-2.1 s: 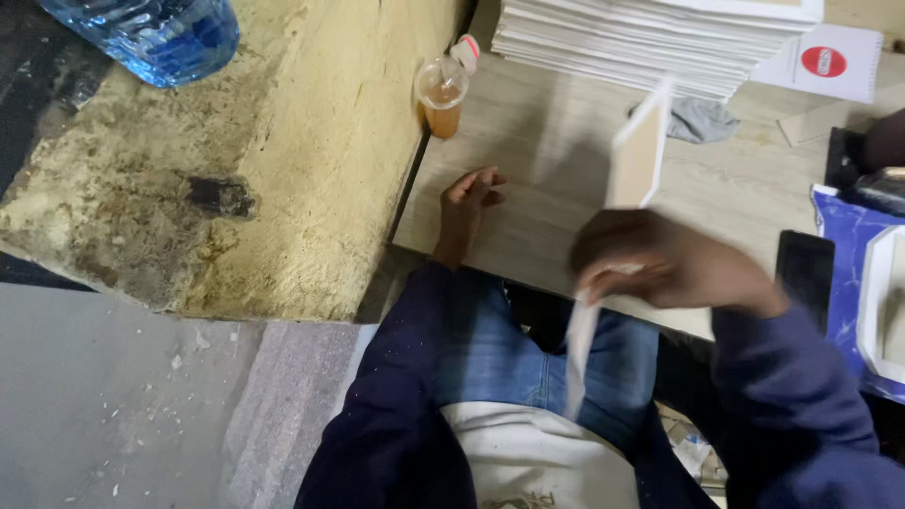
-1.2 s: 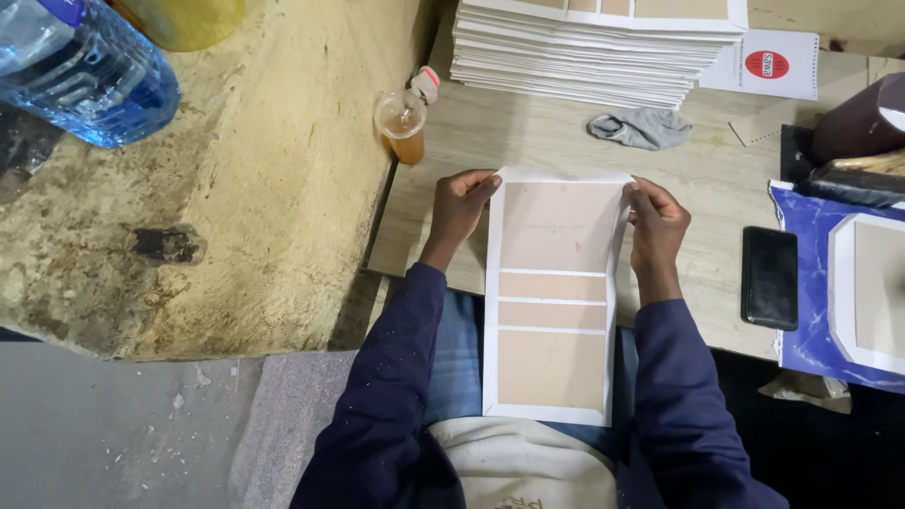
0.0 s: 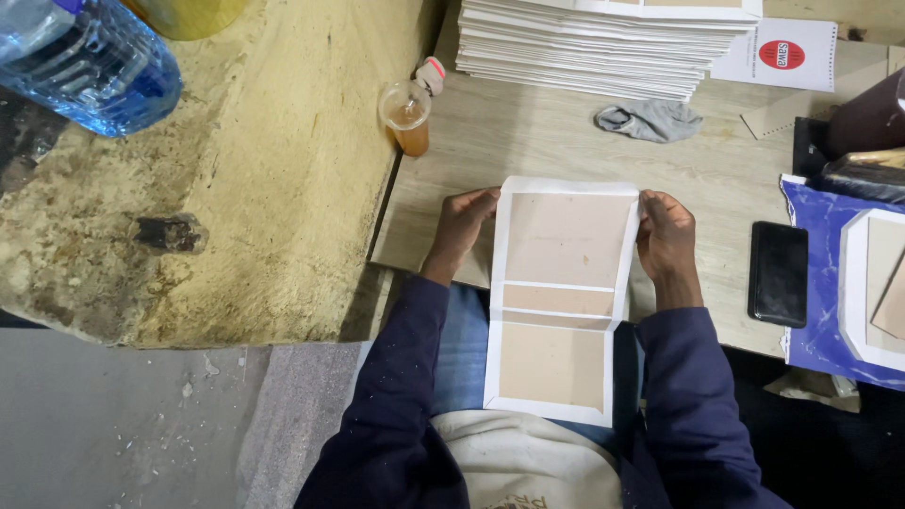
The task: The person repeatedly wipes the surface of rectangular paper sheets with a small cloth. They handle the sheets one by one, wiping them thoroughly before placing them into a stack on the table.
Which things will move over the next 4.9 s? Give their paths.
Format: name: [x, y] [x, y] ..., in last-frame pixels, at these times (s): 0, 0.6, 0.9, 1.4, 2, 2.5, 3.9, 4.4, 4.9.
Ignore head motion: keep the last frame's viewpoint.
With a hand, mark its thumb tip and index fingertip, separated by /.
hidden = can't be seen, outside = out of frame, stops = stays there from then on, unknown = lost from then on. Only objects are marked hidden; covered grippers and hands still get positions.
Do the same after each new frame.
white paper-covered cardboard sheet: [559, 300] [557, 295] [542, 278] [540, 286] [543, 279] [542, 279] [514, 241] [546, 214] [542, 213]
small grey cloth: [648, 120] [648, 120] [648, 120] [648, 120] [558, 175] [628, 194] [639, 296] [568, 197] [556, 177]
left hand: [505, 195]/[510, 199] [512, 187]/[516, 186] [510, 164]/[510, 160] [521, 203]/[513, 193] [516, 208]/[524, 191] [507, 224]/[504, 216] [536, 256]/[495, 217] [497, 202]/[483, 168] [491, 211]/[473, 175]
right hand: [645, 200]/[639, 207] [645, 205]/[631, 207] [601, 182]/[598, 180] [547, 211]/[562, 215] [582, 193]/[574, 189] [646, 214]/[640, 204] [656, 312]/[656, 311] [575, 211]/[576, 203] [557, 201]/[570, 206]

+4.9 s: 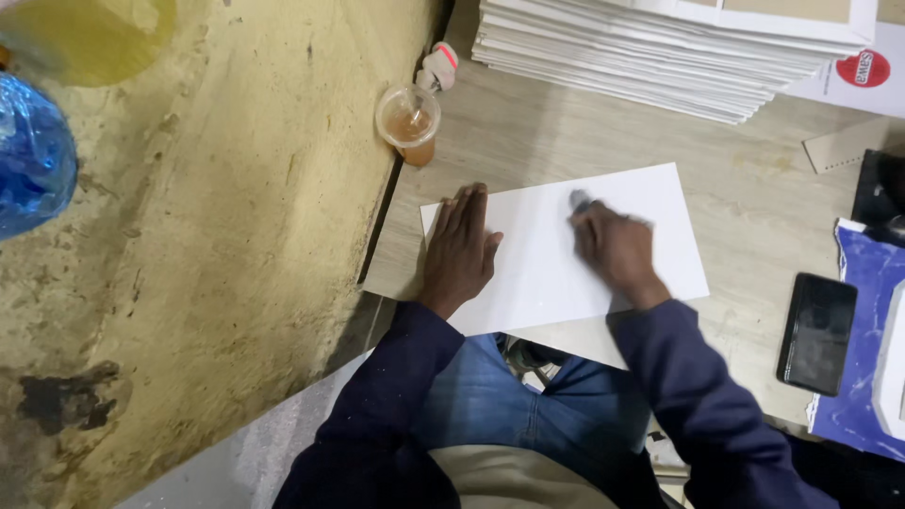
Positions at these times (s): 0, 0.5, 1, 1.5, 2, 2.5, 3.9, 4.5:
small grey cloth: [581, 204] [623, 193] [583, 192] [574, 174] [607, 185] [547, 234] [677, 208] [672, 196]
left hand: [504, 242]/[486, 198] [502, 240]/[486, 199] [509, 220]/[494, 177] [527, 241]/[497, 185] [527, 249]/[493, 188] [511, 230]/[494, 186] [502, 237]/[494, 191] [516, 270]/[511, 209]
right hand: [579, 227]/[592, 232] [619, 218]/[629, 228] [557, 207]/[560, 205] [555, 179]/[556, 181] [588, 188]/[591, 195] [532, 247]/[533, 249] [685, 223]/[690, 233] [678, 208]/[687, 216]

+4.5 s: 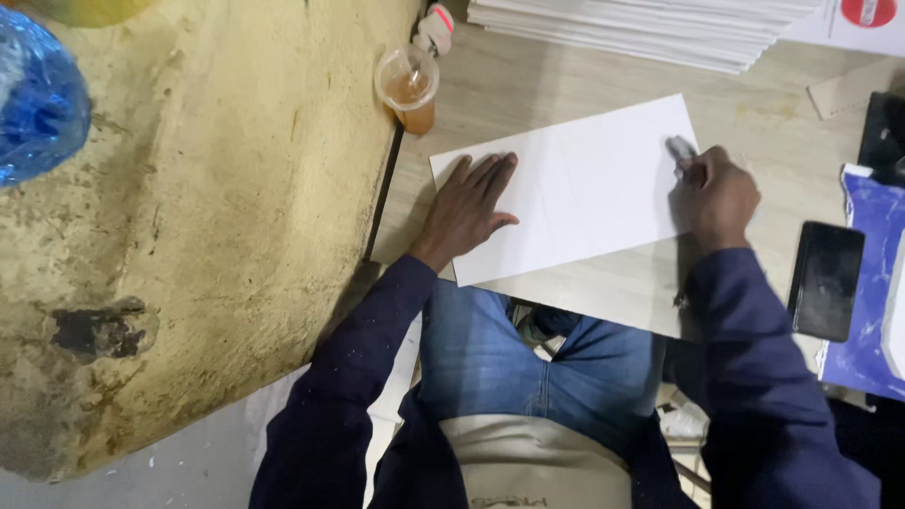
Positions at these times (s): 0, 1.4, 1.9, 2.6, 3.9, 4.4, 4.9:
white paper-covered cardboard sheet: [570, 192] [575, 196] [583, 194] [583, 189] [727, 288] [765, 120] outside
white paper-covered cardboard sheet: hidden hidden hidden hidden outside outside [617, 134]
small grey cloth: [682, 153] [570, 129] [497, 261] [612, 217] [469, 198] [483, 204] [498, 209]
left hand: [524, 231]/[519, 169] [584, 273]/[575, 198] [488, 193]/[494, 167] [618, 296]/[603, 220] [478, 213]/[473, 193] outside [572, 215]/[563, 220]
right hand: [688, 164]/[697, 173] [559, 134]/[556, 126] [462, 285]/[466, 283] [622, 234]/[629, 231] [805, 351]/[795, 380] unknown

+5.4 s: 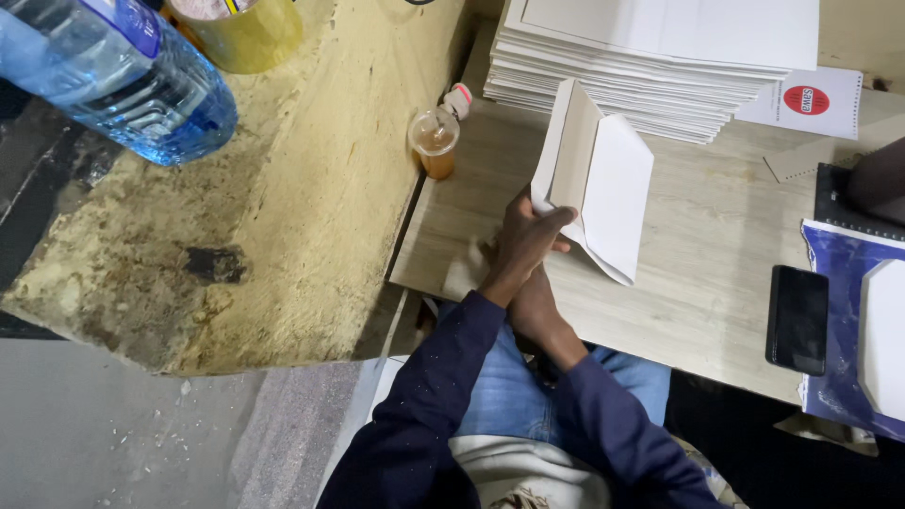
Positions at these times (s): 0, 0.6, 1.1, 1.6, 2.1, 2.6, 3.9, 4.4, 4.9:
white paper-covered cardboard sheet: [594, 181] [549, 245] [596, 261] [584, 292] [568, 300] [579, 278] stops
small grey cloth: [549, 252] [615, 260] [572, 137] stops
left hand: [575, 218]/[558, 209] [501, 283]/[498, 282] [575, 278]/[566, 277] [475, 292]/[477, 279] [582, 260]/[585, 210] [497, 228]/[495, 209] [569, 245]/[581, 223] [540, 234]/[540, 213] [534, 233]/[540, 218]
right hand: [494, 289]/[495, 270] [633, 211]/[636, 204] [680, 252]/[665, 249] [723, 232]/[682, 254] [676, 270]/[667, 257] [677, 246]/[673, 240] [587, 244]/[611, 227] [599, 240]/[633, 219] [600, 225]/[621, 230]

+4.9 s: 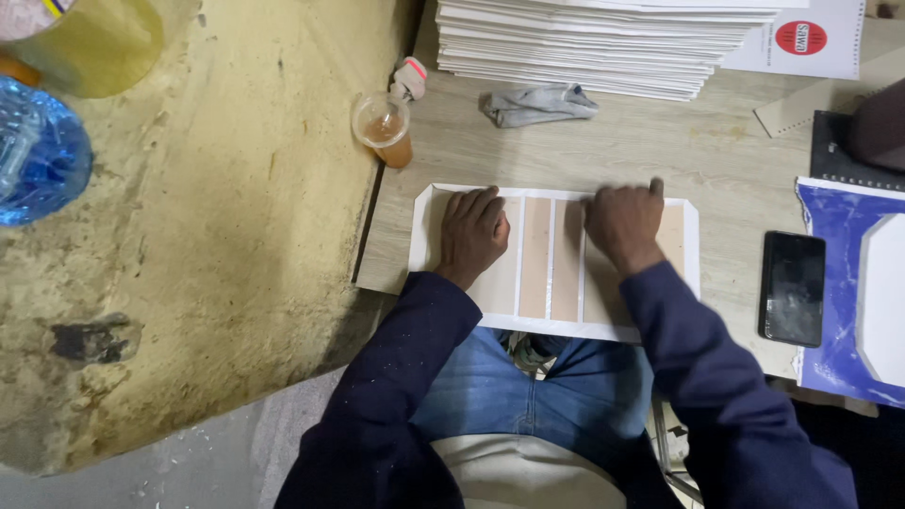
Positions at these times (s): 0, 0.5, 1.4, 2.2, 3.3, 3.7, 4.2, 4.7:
white paper-covered cardboard sheet: [553, 260] [554, 260] [549, 253] [556, 332] [561, 250] [554, 249] [555, 259] [554, 259]
small grey cloth: [540, 105] [641, 188] [517, 160] [502, 98] stops
left hand: [504, 218]/[509, 201] [494, 221]/[500, 198] [485, 219]/[482, 201] [466, 327]/[446, 322] [466, 219]/[451, 198] [495, 199]/[496, 186] [541, 225]/[543, 197] [533, 232]/[539, 207]
right hand: [576, 200]/[600, 204] [638, 214]/[644, 200] [519, 197]/[517, 192] [569, 247]/[566, 216] [657, 192]/[652, 180] [560, 227]/[584, 191] [549, 240]/[554, 218] [553, 228]/[557, 218]

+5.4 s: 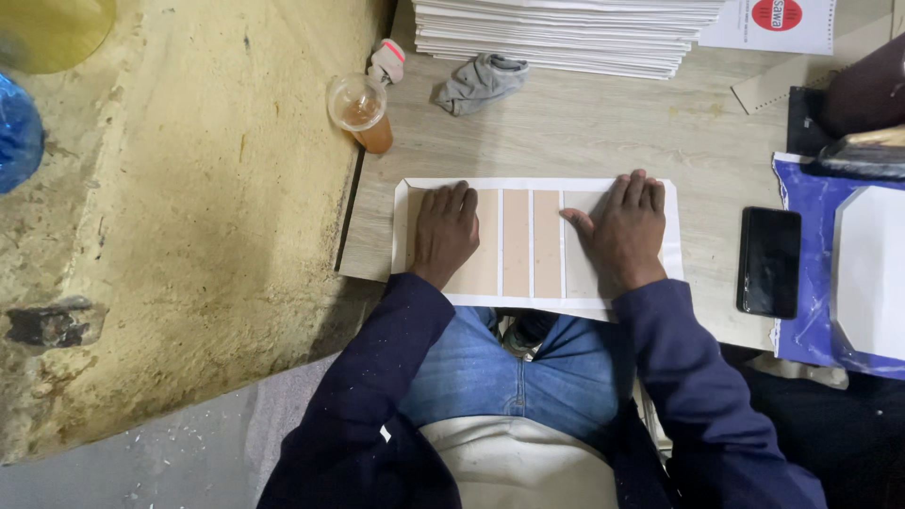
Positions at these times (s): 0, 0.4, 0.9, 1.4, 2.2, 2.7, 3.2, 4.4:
white paper-covered cardboard sheet: [536, 243] [539, 236] [536, 239] [532, 241] [539, 271] [540, 276] [549, 279] [532, 277]
small grey cloth: [481, 82] [481, 82] [636, 172] [590, 171] [465, 79] [465, 79] [465, 79] [640, 153]
left hand: [474, 218]/[473, 198] [468, 208]/[455, 183] [455, 209]/[455, 190] [449, 209]/[452, 186] [424, 321]/[413, 307] [442, 194]/[427, 181] [468, 173]/[466, 166] [392, 288]/[374, 277]
right hand: [565, 216]/[626, 187] [508, 128]/[487, 103] [629, 186]/[633, 182] [593, 192]/[591, 185] [557, 229]/[569, 208] [567, 152]/[556, 141] [601, 140]/[600, 134] [686, 162]/[689, 152]

